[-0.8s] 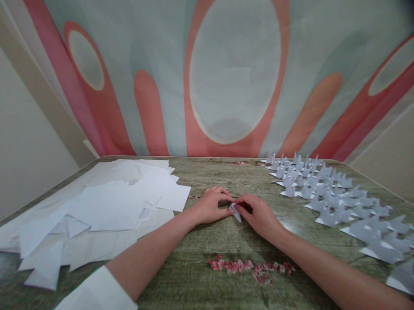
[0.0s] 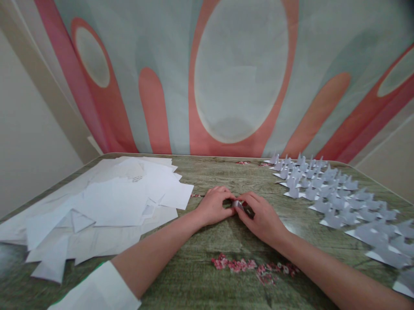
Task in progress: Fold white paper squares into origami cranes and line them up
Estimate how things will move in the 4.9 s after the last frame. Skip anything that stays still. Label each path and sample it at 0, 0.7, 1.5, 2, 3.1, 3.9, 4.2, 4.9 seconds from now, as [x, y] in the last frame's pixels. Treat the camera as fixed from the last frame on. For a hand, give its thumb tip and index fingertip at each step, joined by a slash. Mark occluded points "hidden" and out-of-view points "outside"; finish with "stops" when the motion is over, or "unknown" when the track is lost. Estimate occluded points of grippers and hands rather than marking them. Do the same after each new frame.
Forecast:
partly folded white paper crane: [237, 205] [237, 214] stops
left hand: [237, 211]/[237, 203] [237, 208]/[241, 206] [234, 208]/[238, 209] [236, 210]/[232, 210] [238, 213]/[232, 214] [236, 221]/[240, 215] [235, 224]/[242, 217] [231, 231]/[240, 217]
right hand: [240, 208]/[236, 204] [239, 207]/[239, 206] [240, 208]/[239, 208] [241, 210]/[239, 211] [250, 216]/[237, 213] [252, 215]/[237, 211] [251, 216]/[237, 211] [250, 217]/[235, 209]

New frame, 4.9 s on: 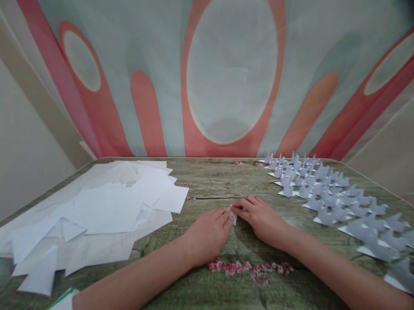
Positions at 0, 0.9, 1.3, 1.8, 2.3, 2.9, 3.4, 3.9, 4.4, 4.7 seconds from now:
left hand: [227, 233]/[235, 219] [217, 224]/[236, 208] [225, 228]/[235, 220] [226, 230]/[234, 219] [225, 230]/[235, 219] [225, 228]/[235, 219] [223, 226]/[234, 220] [224, 226]/[235, 214] [224, 227]/[236, 216] [225, 233]/[238, 224]
right hand: [245, 218]/[231, 210] [248, 230]/[230, 219] [258, 235]/[232, 224] [256, 216]/[237, 210] [250, 217]/[233, 211] [241, 219]/[229, 210] [239, 221]/[228, 213] [239, 221]/[230, 216] [242, 218]/[233, 212] [242, 219]/[234, 214]

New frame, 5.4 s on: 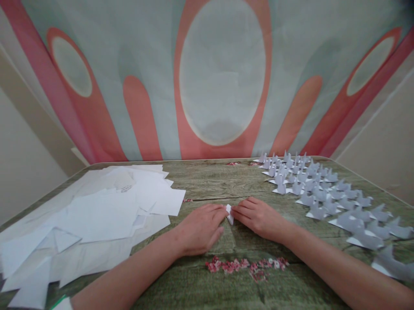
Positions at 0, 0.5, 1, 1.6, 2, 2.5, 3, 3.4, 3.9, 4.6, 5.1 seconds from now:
left hand: [224, 231]/[231, 214] [226, 226]/[232, 218] [227, 226]/[234, 218] [227, 228]/[233, 219] [227, 228]/[233, 219] [228, 227]/[234, 216] [229, 230]/[234, 213] [229, 230]/[233, 211] [230, 231]/[234, 212] [231, 233]/[234, 211] [232, 235]/[234, 211]
right hand: [238, 221]/[231, 216] [237, 219]/[233, 216] [237, 213]/[232, 213] [237, 212]/[231, 214] [236, 205]/[234, 209] [236, 203]/[235, 207] [236, 202]/[236, 208] [235, 204]/[237, 208] stops

